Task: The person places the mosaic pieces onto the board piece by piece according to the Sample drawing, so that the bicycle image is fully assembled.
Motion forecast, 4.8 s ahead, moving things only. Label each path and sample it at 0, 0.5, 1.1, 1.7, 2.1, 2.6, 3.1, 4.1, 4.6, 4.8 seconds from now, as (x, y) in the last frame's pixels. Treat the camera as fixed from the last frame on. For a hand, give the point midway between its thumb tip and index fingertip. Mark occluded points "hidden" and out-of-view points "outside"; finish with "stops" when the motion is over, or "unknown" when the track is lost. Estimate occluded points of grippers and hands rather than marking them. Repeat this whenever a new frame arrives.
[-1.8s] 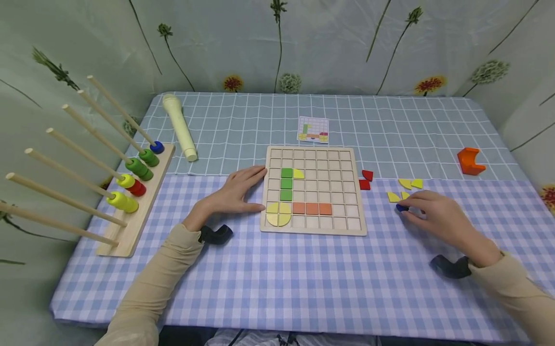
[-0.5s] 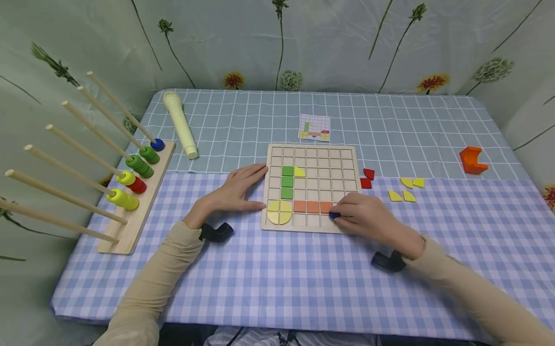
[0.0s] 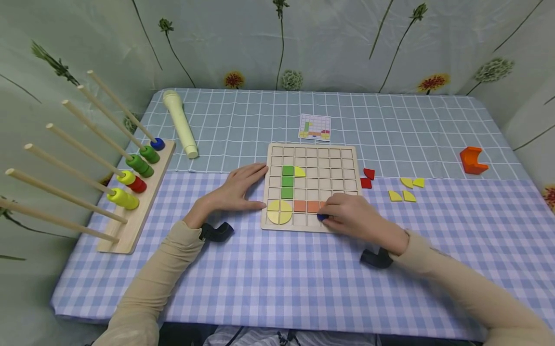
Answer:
red quarter-circle mosaic piece: (369, 173) (369, 173) (369, 173) (369, 173) (369, 173) (369, 176) (377, 178) (369, 185) (349, 192) (344, 194)
right hand: (320, 219) (311, 219) (311, 219) (350, 196) (372, 181) (370, 176) (377, 181) (366, 189) (349, 193) (344, 195)

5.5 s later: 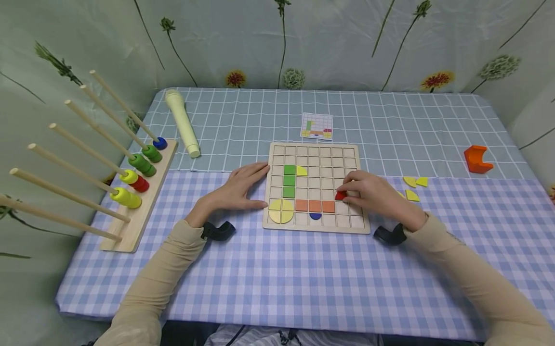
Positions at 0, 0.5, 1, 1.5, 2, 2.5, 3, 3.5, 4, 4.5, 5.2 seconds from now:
red square mosaic piece: (368, 182) (368, 182) (368, 182) (368, 182) (368, 182) (374, 184) (366, 190) (359, 195) (354, 195) stops
right hand: (339, 197) (344, 196) (364, 184) (370, 181) (369, 182) (374, 184) (368, 191) (360, 196) (353, 197) (363, 192) (401, 189)

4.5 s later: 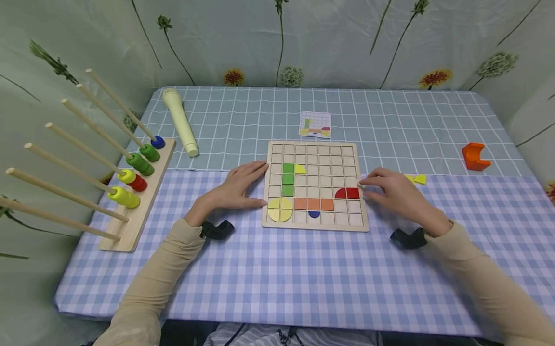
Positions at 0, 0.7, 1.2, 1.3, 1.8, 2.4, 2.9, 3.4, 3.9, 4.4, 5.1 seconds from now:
yellow quarter-circle mosaic piece: (421, 179) (420, 180) (420, 180) (421, 180) (419, 179) (416, 182) (419, 182) (400, 186) (380, 197) (361, 207) (343, 218)
right hand: (362, 190) (400, 186) (419, 183) (420, 183) (420, 180) (413, 184) (418, 185) (401, 191) (380, 201) (360, 211) (341, 221)

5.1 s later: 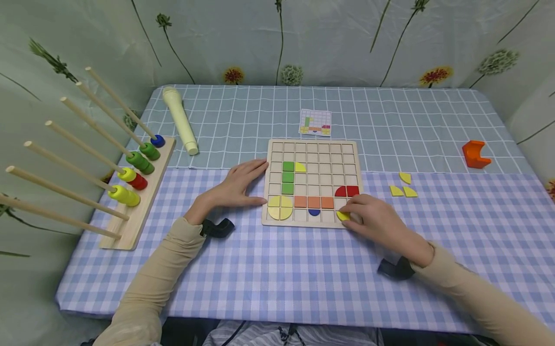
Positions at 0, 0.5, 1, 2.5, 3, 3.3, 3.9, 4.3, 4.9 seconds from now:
yellow quarter-circle mosaic piece: (396, 190) (396, 190) (396, 190) (393, 190) (391, 191) (381, 195) (365, 202) (358, 203) (354, 203)
right hand: (341, 219) (340, 218) (347, 214) (393, 192) (390, 193) (379, 197) (362, 204) (355, 205) (351, 206)

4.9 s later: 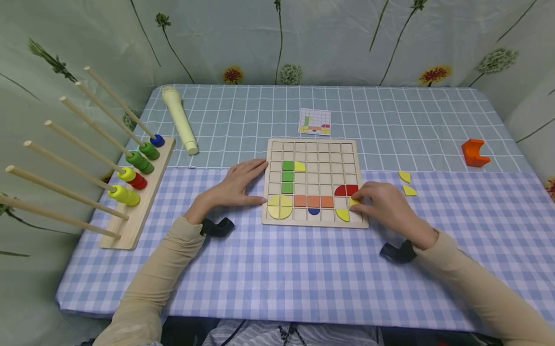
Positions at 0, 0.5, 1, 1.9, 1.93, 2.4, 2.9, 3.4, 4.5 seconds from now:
yellow quarter-circle mosaic piece: (409, 191) (409, 191) (409, 191) (407, 189) (407, 189) (409, 191) (407, 198) (390, 203) (360, 213)
right hand: (351, 205) (353, 204) (384, 194) (407, 191) (407, 191) (406, 193) (410, 194) (395, 200) (366, 212)

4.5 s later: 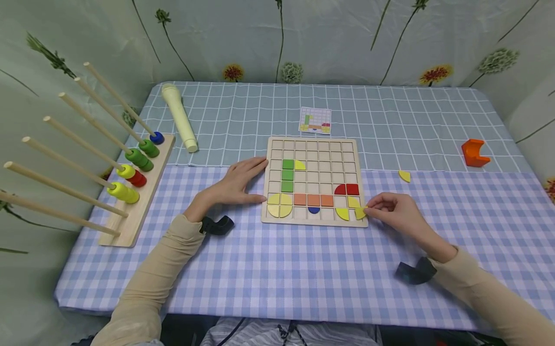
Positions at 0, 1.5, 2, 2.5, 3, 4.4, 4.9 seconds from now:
yellow quarter-circle mosaic piece: (405, 176) (405, 176) (404, 176) (407, 179) (411, 181) (363, 194) (349, 200)
right hand: (366, 211) (379, 200) (402, 181) (407, 179) (414, 182) (366, 196) (351, 202)

